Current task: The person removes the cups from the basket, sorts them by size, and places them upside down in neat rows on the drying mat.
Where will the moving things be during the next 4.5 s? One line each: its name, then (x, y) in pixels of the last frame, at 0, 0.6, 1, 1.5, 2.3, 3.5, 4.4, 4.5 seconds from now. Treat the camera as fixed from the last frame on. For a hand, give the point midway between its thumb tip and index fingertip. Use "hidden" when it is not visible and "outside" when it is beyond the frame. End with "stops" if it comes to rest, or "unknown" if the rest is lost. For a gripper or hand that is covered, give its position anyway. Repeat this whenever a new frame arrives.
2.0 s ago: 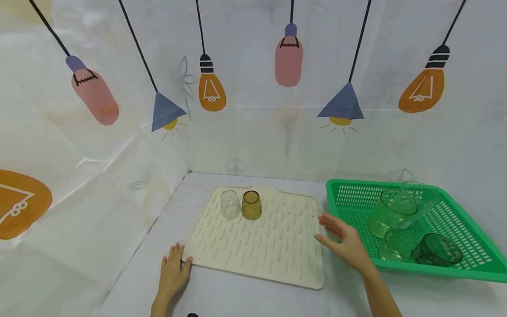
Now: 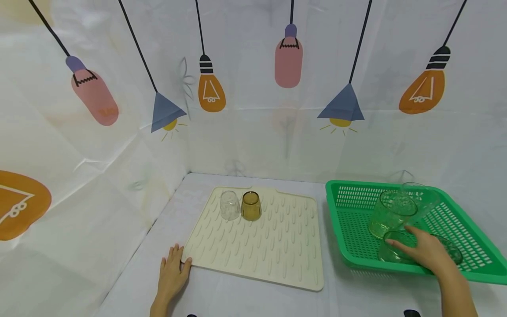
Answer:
small pale green glass: (397, 247) (393, 247) (387, 246) (386, 233) (348, 229) (302, 227) (292, 230) (291, 230)
left hand: (183, 257) (183, 257) (184, 257) (194, 247) (248, 238) (295, 228) stops
right hand: (404, 236) (396, 248) (393, 244) (390, 230) (348, 224) (299, 225) (296, 229) (294, 230)

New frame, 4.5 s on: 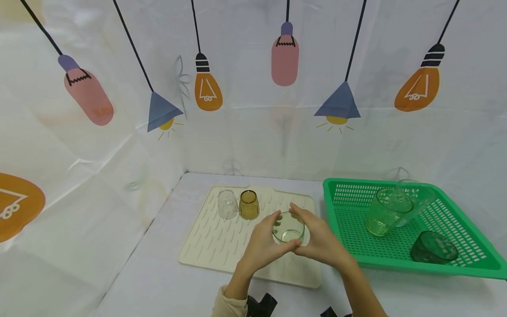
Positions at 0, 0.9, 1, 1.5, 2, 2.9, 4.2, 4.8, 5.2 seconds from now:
small pale green glass: (288, 228) (286, 228) (285, 228) (285, 227) (288, 227) (308, 217) (295, 206) (286, 203) (280, 203)
left hand: (292, 228) (278, 228) (275, 228) (274, 227) (276, 227) (202, 246) (182, 256) (182, 257) unknown
right hand: (292, 228) (298, 231) (300, 232) (294, 231) (295, 229) (316, 215) (298, 200) (287, 198) (281, 198)

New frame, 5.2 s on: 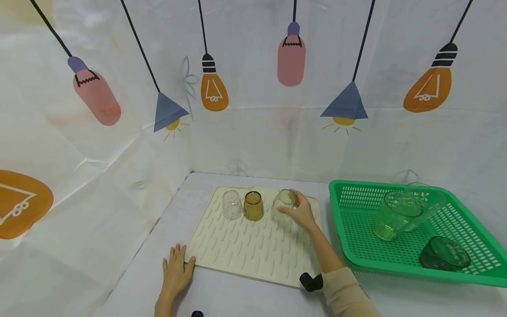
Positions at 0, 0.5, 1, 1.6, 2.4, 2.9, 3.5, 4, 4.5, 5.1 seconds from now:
small pale green glass: (285, 204) (279, 206) (275, 209) stops
right hand: (286, 200) (280, 201) (275, 203) (279, 206) (303, 215) (338, 223) (380, 236) (408, 238) (434, 238) (438, 239)

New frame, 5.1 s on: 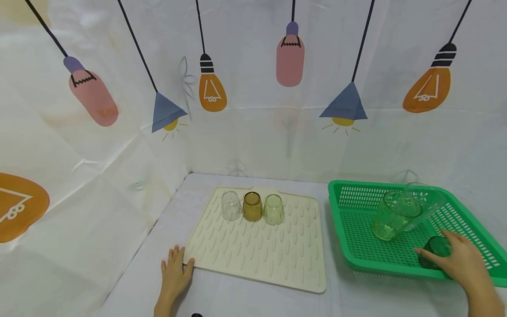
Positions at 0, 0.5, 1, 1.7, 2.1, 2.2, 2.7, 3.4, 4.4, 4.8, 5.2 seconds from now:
smoky gray glass: (437, 252) hidden hidden (424, 237) (413, 232) (410, 233) (376, 236) (337, 234) (301, 236) (297, 237) (293, 237)
left hand: (185, 258) (186, 258) (186, 258) (186, 258) (191, 253) (195, 250) (229, 235) (273, 229) (295, 231) stops

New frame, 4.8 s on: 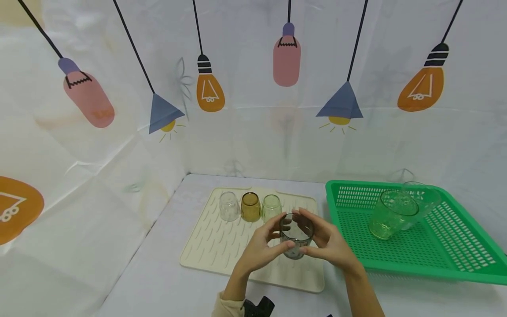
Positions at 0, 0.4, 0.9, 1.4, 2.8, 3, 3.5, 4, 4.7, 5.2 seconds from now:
smoky gray glass: (295, 233) (291, 233) (287, 230) (278, 229) (283, 227) (284, 227) (288, 227) (299, 229) (306, 224) (308, 219)
left hand: (291, 230) (293, 230) (292, 229) (284, 229) (271, 224) (274, 225) (272, 227) (240, 237) (200, 250) (181, 256)
right hand: (302, 232) (297, 232) (291, 233) (292, 236) (296, 233) (296, 230) (298, 231) (310, 228) (316, 223) (316, 215)

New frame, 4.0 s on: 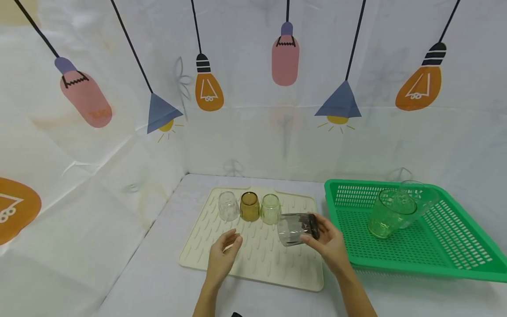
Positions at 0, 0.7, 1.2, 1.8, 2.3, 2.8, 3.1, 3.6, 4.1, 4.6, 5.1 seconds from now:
smoky gray glass: (298, 228) (305, 223) (307, 218) (304, 214) (303, 212) (301, 212) (300, 212) (297, 212) (294, 211) stops
left hand: (239, 237) (199, 250) (180, 256) stops
right hand: (309, 227) (315, 222) (315, 214) (310, 210) (308, 208) (304, 208) (304, 207) (301, 208) (296, 207) (299, 207) (333, 201)

